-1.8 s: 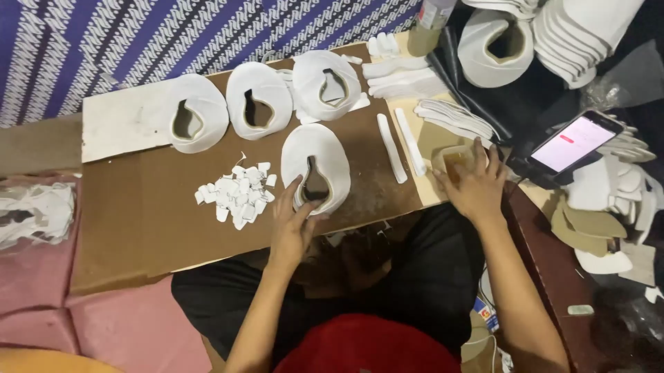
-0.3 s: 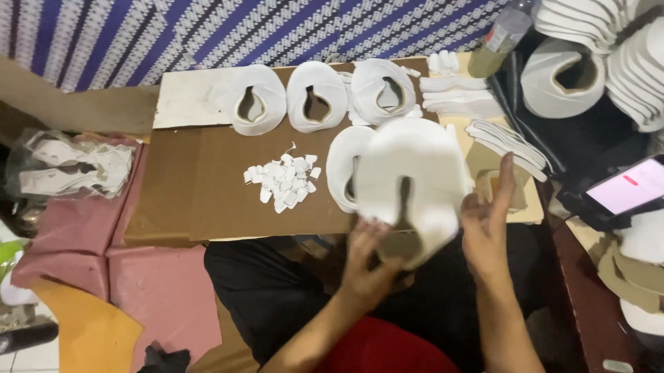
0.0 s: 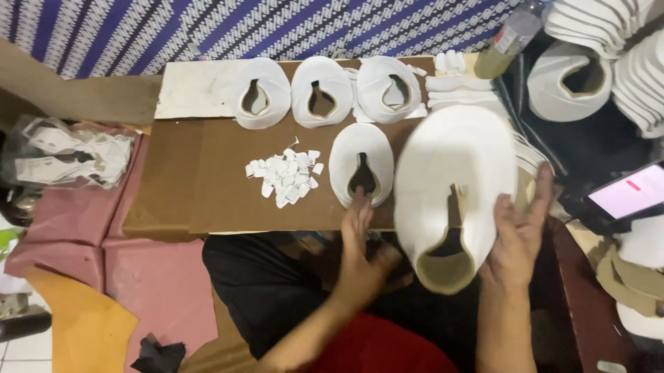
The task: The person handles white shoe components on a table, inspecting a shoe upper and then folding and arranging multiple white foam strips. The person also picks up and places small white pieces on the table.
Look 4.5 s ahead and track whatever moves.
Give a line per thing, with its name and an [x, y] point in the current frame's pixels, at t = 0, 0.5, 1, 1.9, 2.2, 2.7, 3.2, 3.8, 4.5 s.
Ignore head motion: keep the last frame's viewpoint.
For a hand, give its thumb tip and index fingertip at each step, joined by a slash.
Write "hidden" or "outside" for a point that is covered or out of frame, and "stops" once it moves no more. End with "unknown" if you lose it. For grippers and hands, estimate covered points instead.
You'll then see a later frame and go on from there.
white shoe upper: [454, 192] [364, 191] [371, 196] [375, 206] [379, 210] [365, 195] [338, 188] [341, 193] [346, 197]
left hand: [398, 247]/[361, 198] [355, 199]/[357, 220] [369, 226]/[372, 238] [374, 236]/[338, 263] [376, 239]/[343, 264] [351, 215]/[363, 211] [353, 222]/[360, 186] stops
right hand: [502, 199]/[548, 169] [441, 269]/[449, 223] [401, 299]/[390, 246] [395, 307]/[392, 258] [398, 311]/[391, 263] [507, 308]/[506, 271] [407, 282]/[406, 239] [397, 278]/[392, 232] [417, 284]/[412, 240]

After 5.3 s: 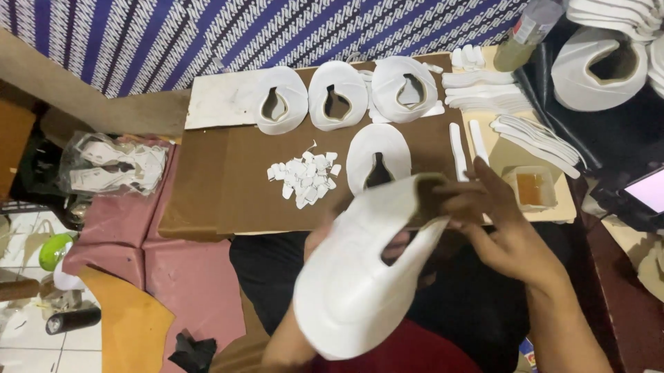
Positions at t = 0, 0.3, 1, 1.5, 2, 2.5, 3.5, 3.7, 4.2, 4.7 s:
white shoe upper: [365, 264] [379, 216] [376, 239] [381, 254] [382, 257] [382, 268] [386, 278] [387, 276] [385, 279] [383, 252]
left hand: [352, 234]/[370, 202] [355, 207]/[370, 187] [374, 235]/[388, 220] [377, 245]/[391, 243] [380, 249]/[391, 255] [374, 230]/[388, 236] [383, 238]/[399, 238] [385, 236]/[402, 233] [382, 238]/[396, 240] [361, 220]/[376, 204]
right hand: [462, 221]/[480, 161] [463, 223]/[467, 191] [398, 273]/[395, 220] [421, 285]/[408, 243] [426, 296]/[408, 254] [439, 302]/[414, 270] [427, 312]/[408, 271] [428, 311]/[413, 271] [417, 312]/[401, 266] [618, 274]/[612, 223]

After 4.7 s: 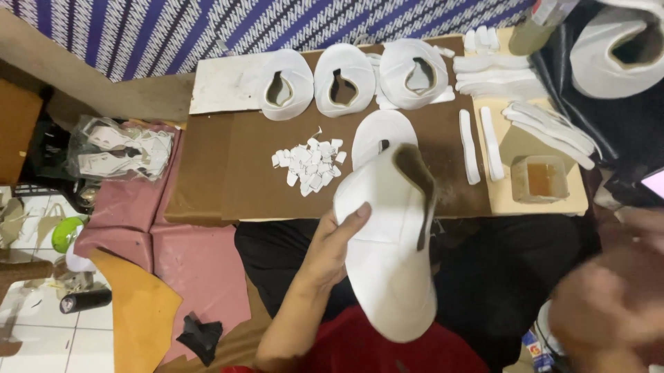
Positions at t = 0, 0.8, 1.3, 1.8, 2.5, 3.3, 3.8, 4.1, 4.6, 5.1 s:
white shoe upper: [388, 240] [321, 181] [172, 101] [217, 89] [246, 91] stops
white shoe upper: [384, 135] [384, 135] [384, 135] [384, 135] [384, 150] [502, 167] outside outside outside outside
left hand: [366, 208]/[381, 191] [271, 210]/[293, 195] [212, 121]/[187, 102] [218, 115]/[217, 118] [380, 192]/[377, 172] [455, 229]/[445, 197] [475, 227]/[482, 227] [442, 213]/[448, 220] [470, 234]/[473, 241] [399, 207]/[396, 200]
right hand: [634, 267]/[630, 214] [400, 164]/[407, 119] [354, 143]/[388, 100] [394, 184]/[405, 149] [413, 193]/[434, 173] [492, 229]/[478, 203] outside outside outside unknown

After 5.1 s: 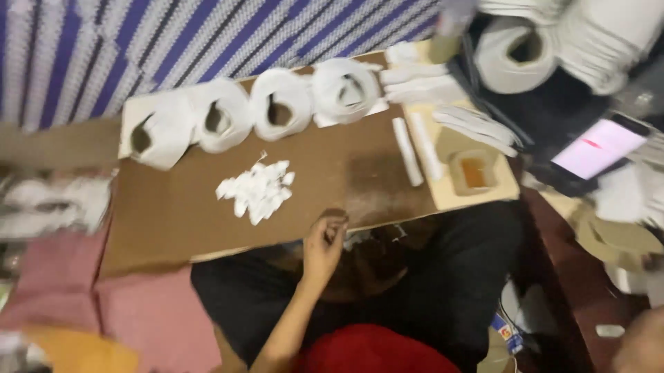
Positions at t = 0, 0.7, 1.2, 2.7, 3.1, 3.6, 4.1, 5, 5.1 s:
white shoe upper: outside [638, 288] stops
stack of white foam strips: [407, 151] [407, 151] [398, 151] [365, 210] [350, 200] stops
white foam strip: hidden hidden hidden hidden hidden hidden [347, 190] [371, 269] [367, 273]
left hand: [346, 228]/[342, 222] [324, 215]/[330, 221] [343, 196]/[346, 196] [385, 212]/[377, 198] [359, 205]/[355, 194] [369, 199]/[367, 188] [356, 189]/[360, 179] [391, 245]/[392, 236] [390, 251]/[392, 240]

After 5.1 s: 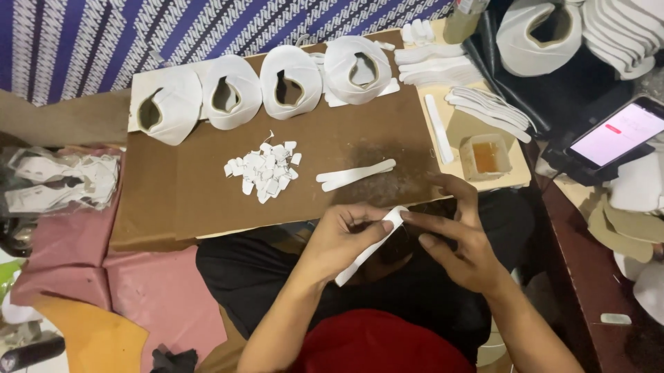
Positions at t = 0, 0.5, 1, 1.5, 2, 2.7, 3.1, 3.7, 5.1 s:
white foam strip: [369, 246] [365, 251] [369, 255] [370, 252] [392, 210] [400, 136] [406, 132] stops
white foam strip: hidden hidden hidden hidden hidden hidden hidden [366, 164] [369, 240]
left hand: [395, 225]/[399, 215] [392, 235]/[397, 223] [391, 240]/[395, 230] [394, 237]/[395, 227] [394, 185]/[391, 185] [381, 176]/[376, 163] [376, 174]/[375, 164] [375, 171]/[371, 164] [387, 219]/[389, 210]
right hand: [421, 235]/[404, 214] [427, 231]/[407, 224] [421, 238]/[396, 223] [424, 234]/[398, 225] [402, 218]/[433, 183] [404, 132]/[424, 113] [399, 137]/[419, 109] [430, 160]/[437, 140] [414, 224]/[390, 205]

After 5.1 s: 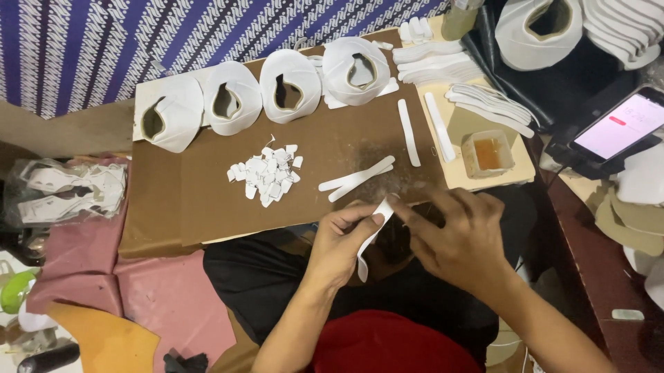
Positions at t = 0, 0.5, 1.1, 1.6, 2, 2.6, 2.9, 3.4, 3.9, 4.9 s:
white foam strip: [368, 238] [369, 240] [390, 185] [393, 137] [398, 132] stops
white foam strip: hidden hidden hidden hidden hidden hidden [359, 162] [361, 224] [364, 232] [365, 227]
left hand: [386, 217]/[389, 208] [388, 219]/[392, 211] [388, 159]/[389, 157] [385, 120]/[379, 124] [391, 116]/[385, 125] [384, 169]/[380, 159] [374, 164]/[367, 155] [379, 205]/[379, 199] [380, 211]/[381, 205] [372, 197]/[375, 192]
right hand: [413, 221]/[388, 202] [422, 222]/[386, 206] [393, 195]/[424, 169] [402, 167]/[427, 151] [403, 162]/[423, 149] [419, 168]/[438, 150] [422, 175]/[425, 166] [392, 214]/[387, 193] [399, 214]/[392, 203] [438, 216]/[440, 189]

